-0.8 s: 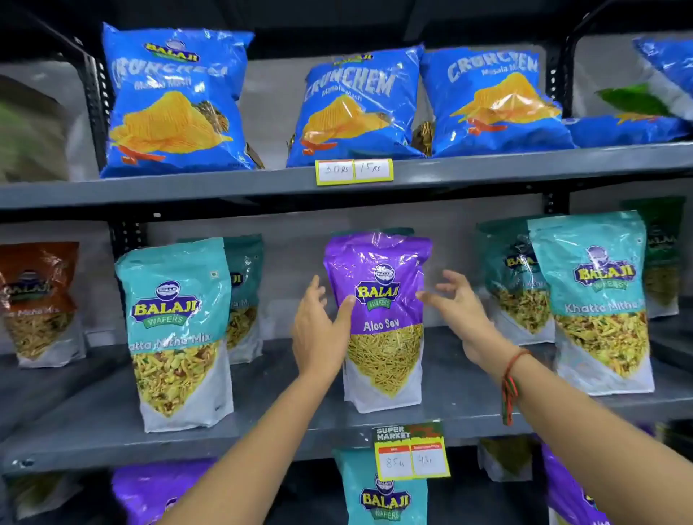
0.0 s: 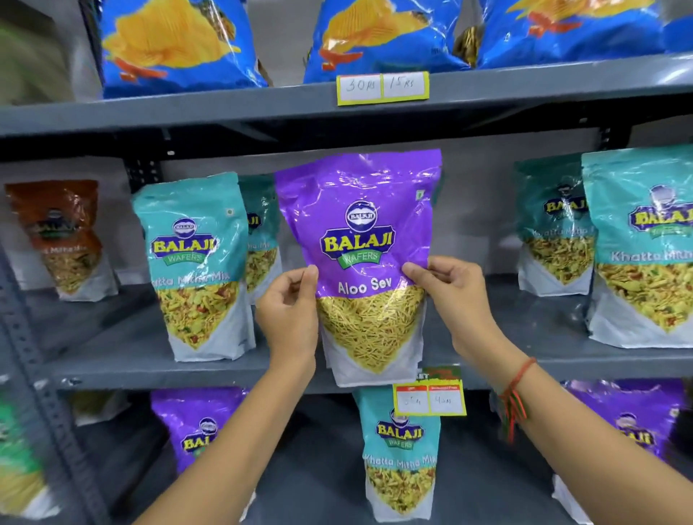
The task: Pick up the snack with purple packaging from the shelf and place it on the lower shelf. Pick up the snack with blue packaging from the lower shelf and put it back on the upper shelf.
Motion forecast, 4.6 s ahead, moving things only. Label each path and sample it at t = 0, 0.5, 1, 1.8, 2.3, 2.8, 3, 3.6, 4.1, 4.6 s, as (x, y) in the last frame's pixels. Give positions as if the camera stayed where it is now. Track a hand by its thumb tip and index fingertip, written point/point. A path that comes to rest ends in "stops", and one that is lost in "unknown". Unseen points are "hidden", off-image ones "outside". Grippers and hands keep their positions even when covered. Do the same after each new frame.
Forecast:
purple Balaji Aloo Sev pouch: (366, 271) (281, 462) (295, 453) (299, 446) stops
teal Balaji Khatta Mitha Mix pouch: (400, 452) (400, 452) (400, 452) (400, 452) (400, 447) outside (408, 522) (382, 261) (386, 268) (384, 266)
left hand: (310, 271)/(314, 272) (227, 464)/(231, 471) (260, 456)/(263, 469) (337, 441)/(332, 437) (369, 438)/(367, 442) (371, 514)/(373, 520) (351, 500)/(352, 501) (329, 232)/(331, 237) (346, 240)/(345, 240) (370, 339)/(352, 300)
right hand: (405, 267)/(402, 267) (320, 448)/(338, 461) (325, 457)/(324, 461) (406, 450)/(404, 443) (434, 450)/(435, 461) (448, 510)/outside (448, 498)/outside (425, 243)/(443, 269) (420, 251)/(425, 267) (399, 343)/(402, 290)

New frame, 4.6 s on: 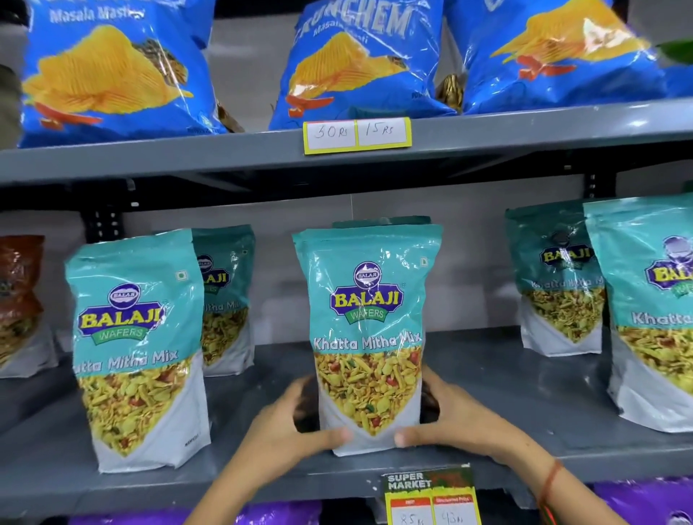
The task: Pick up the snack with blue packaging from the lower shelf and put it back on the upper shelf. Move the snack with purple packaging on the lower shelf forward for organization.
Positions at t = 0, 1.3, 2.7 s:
purple Balaji Aloo Sev pouch: (276, 514) (276, 514) outside
teal Balaji Khatta Mitha Mix pouch: (368, 338) (407, 333) (407, 333)
left hand: (352, 442)/(331, 380) (368, 435)/(323, 363) outside
right hand: (390, 443)/(391, 365) (416, 420)/(443, 337) outside

